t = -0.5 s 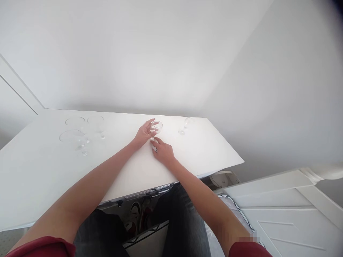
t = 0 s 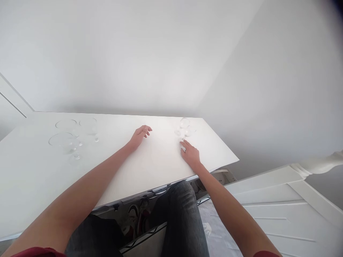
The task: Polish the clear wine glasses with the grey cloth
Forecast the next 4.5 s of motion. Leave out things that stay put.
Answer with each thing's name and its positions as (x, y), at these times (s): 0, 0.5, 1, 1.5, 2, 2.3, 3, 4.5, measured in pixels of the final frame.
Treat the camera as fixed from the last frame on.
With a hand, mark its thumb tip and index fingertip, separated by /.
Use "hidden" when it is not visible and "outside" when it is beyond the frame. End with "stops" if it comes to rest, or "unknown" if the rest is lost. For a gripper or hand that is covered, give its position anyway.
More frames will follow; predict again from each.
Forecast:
grey cloth: (183, 148) (180, 153) (119, 143) (133, 129) (153, 129) (147, 136) (147, 126) (144, 127)
clear wine glass: (91, 128) (91, 128) (91, 128) (123, 123) (146, 119) (139, 123) (134, 123) (138, 121)
left hand: (148, 127)/(151, 132) (140, 122)/(143, 130) unknown
right hand: (183, 149)/(181, 143) (180, 153)/(180, 145) (118, 139)/(114, 124) (130, 123)/(132, 123) (151, 123)/(152, 124) (143, 131)/(144, 130) (146, 126)/(146, 123) (144, 130)/(138, 123)

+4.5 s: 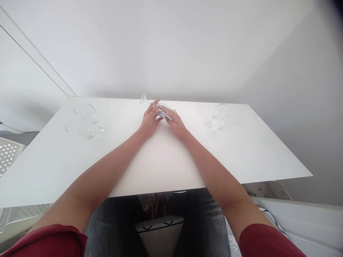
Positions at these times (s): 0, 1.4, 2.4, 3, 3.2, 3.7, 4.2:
grey cloth: (165, 114) (183, 115) (165, 116) (187, 104) (181, 110) (178, 112) (171, 113)
clear wine glass: (157, 107) (176, 119) (148, 105) (154, 105) (163, 106) (169, 111) (170, 112)
left hand: (158, 104)/(160, 101) (172, 117)/(176, 123) (160, 106)/(155, 116) (160, 105)/(162, 110) (167, 109)/(168, 116) (173, 115)/(171, 123) (177, 120)/(168, 128)
right hand: (164, 118)/(158, 108) (182, 108)/(181, 113) (180, 106)/(176, 104) (192, 101)/(187, 105) (187, 101)/(180, 107) (178, 105)/(179, 96) (182, 103)/(169, 109)

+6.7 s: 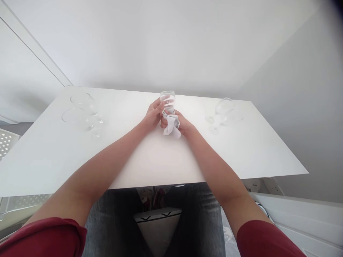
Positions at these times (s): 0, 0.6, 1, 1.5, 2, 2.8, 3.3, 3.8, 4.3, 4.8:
grey cloth: hidden (173, 124) (171, 121) (165, 116) (165, 123) (175, 117) (175, 108) (176, 109) (169, 117) (174, 114)
clear wine glass: (168, 104) (167, 103) (164, 101) (162, 102) (161, 103) (162, 108) (159, 104) stops
left hand: (164, 101)/(170, 98) (160, 96)/(169, 96) (157, 95)/(165, 95) (156, 94)/(165, 96) (154, 92)/(164, 100) (169, 111)/(166, 99) (166, 109)/(160, 97) (165, 108)/(160, 98) (166, 113)/(161, 100) (164, 113)/(159, 99)

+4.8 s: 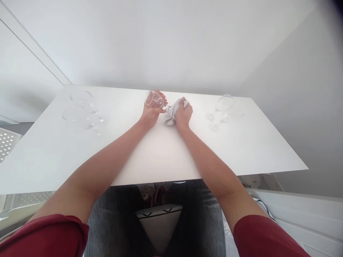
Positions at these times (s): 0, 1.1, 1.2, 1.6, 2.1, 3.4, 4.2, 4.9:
grey cloth: (174, 111) (185, 125) (189, 127) (189, 121) (191, 134) (197, 146) (226, 157) (177, 136)
clear wine glass: (157, 101) (195, 106) (205, 109) (207, 102) stops
left hand: (164, 111)/(159, 97) (168, 111)/(169, 103) (168, 113)/(171, 110) (168, 121)/(168, 123) (167, 129)/(172, 126) (98, 154)/(102, 146) (101, 153)/(104, 150) (64, 122)/(90, 123)
right hand: (183, 96)/(180, 107) (185, 129)/(186, 118) (188, 131)/(192, 120) (189, 125)/(193, 115) (190, 138)/(193, 130) (198, 148)/(198, 147) (222, 160)/(226, 163) (184, 117)/(176, 124)

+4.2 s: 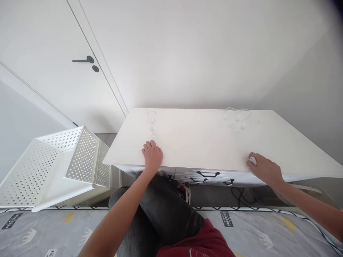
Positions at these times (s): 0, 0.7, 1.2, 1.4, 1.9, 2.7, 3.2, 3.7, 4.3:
grey cloth: (253, 161) (208, 138) (201, 127) (200, 123) (203, 120) (193, 125) (194, 125) (194, 123) (199, 122)
clear wine glass: (152, 127) (152, 127) (167, 125) (190, 116) (188, 117) (190, 120) (190, 120) (191, 120) (193, 122)
left hand: (156, 148)/(156, 147) (141, 127)/(149, 129) (162, 119)/(171, 126) (184, 111)/(185, 114) (193, 119)/(188, 114) (193, 121)/(191, 119) (195, 122)/(191, 119) (196, 121)/(191, 118) (196, 121)/(194, 119)
right hand: (250, 163)/(253, 165) (213, 125)/(207, 130) (210, 115)/(198, 121) (212, 113)/(202, 118) (203, 119)/(202, 117) (195, 131)/(193, 116) (196, 131)/(193, 117) (194, 130)/(193, 117) (197, 124)/(198, 117)

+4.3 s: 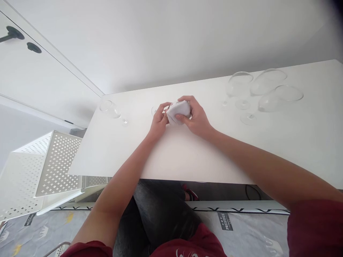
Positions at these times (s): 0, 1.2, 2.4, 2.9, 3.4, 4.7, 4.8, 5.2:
grey cloth: (178, 111) (195, 92) hidden (184, 89) (186, 111) (178, 106) (177, 106) (187, 102)
clear wine glass: (169, 112) (166, 99) (184, 110) (175, 102) (184, 114) (177, 104) (175, 102) (182, 108)
left hand: (172, 111)/(173, 105) (164, 106)/(166, 118) (180, 121)/(175, 131) (173, 111)/(169, 122) (180, 123)/(171, 132) (175, 111)/(174, 124) (174, 110)/(173, 123) (178, 115)/(172, 126)
right hand: (175, 116)/(178, 102) (206, 92)/(198, 85) unknown

